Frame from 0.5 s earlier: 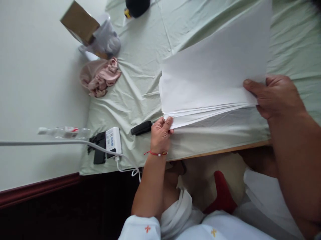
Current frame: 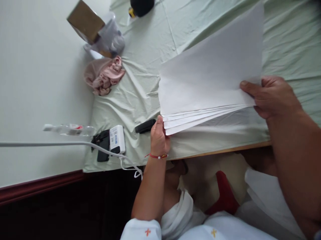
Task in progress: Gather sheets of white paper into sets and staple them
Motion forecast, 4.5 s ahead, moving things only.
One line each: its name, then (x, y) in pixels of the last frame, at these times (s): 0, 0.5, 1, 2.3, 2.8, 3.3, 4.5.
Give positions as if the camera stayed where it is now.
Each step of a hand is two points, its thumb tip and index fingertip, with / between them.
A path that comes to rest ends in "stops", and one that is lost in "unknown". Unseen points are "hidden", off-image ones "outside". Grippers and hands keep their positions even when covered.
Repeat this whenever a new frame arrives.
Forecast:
stack of white paper sheets: (213, 79) (217, 79) (224, 77) (221, 84) (221, 90) (225, 93) (210, 81)
left hand: (164, 113)/(167, 120) (174, 117)/(169, 124) (182, 121)/(176, 115) (172, 118)/(163, 117) (178, 124)/(167, 117) (176, 121)/(170, 118) (177, 116)/(174, 113)
right hand: (236, 82)/(242, 86) (240, 82)/(246, 86) (249, 81)/(254, 85) (244, 88)/(245, 84) (239, 108)/(245, 94) (237, 102)/(243, 92) (235, 94)/(240, 95)

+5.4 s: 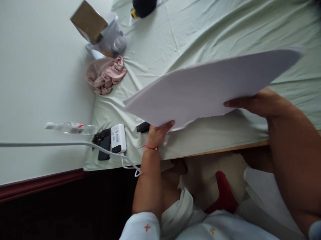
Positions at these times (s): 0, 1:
stack of white paper sheets: (206, 89) (208, 79)
left hand: (174, 121)/(167, 115) (172, 115)/(171, 120)
right hand: (225, 105)/(228, 92) (230, 88)/(237, 89)

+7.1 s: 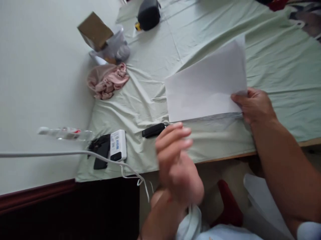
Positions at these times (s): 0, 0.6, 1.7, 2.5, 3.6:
stack of white paper sheets: (208, 87) (197, 86) (215, 85) (220, 89) (223, 86)
right hand: (229, 99)/(231, 93) (229, 90)/(231, 87) (246, 85)/(248, 88) (258, 81)/(258, 90) (256, 82)/(261, 95)

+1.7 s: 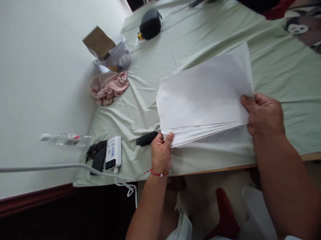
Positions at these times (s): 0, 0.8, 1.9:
stack of white paper sheets: (206, 97) (210, 100) (213, 98)
right hand: (236, 97)/(240, 99) (248, 93)/(249, 102) (246, 94)/(253, 106)

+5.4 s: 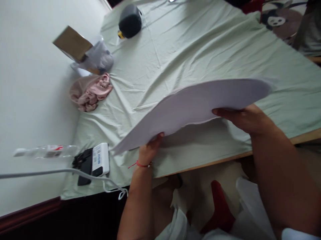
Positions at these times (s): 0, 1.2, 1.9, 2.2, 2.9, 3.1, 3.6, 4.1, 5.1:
stack of white paper sheets: (191, 107) (184, 101) (176, 108) (177, 108) (190, 90) (187, 92) (187, 94) (179, 99) (176, 101)
right hand: (213, 110)/(216, 105) (207, 112)/(211, 109) (211, 110)/(212, 108) (210, 108)/(210, 107) (218, 98)/(223, 96) (216, 99)/(221, 97) (207, 100)/(212, 100) (198, 105)/(202, 104) (198, 106)/(198, 105)

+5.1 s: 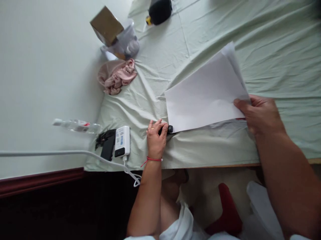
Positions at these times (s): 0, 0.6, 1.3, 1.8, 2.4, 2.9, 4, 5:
stack of white paper sheets: (208, 93) (221, 75) (236, 80) (245, 77) (235, 84) (229, 87) (213, 84) (229, 100)
left hand: (167, 124)/(169, 124) (153, 117)/(155, 114) (182, 114)/(177, 122) (195, 116)/(185, 123) (177, 109)/(181, 117) (181, 112)/(179, 116) (181, 116)/(174, 114) (189, 126)/(181, 120)
right hand: (233, 101)/(233, 100) (250, 94)/(259, 91) (268, 91)/(272, 90) (276, 88)/(281, 90) (269, 86)/(273, 91) (268, 82)/(270, 94) (256, 104)/(255, 95) (260, 112)/(263, 97)

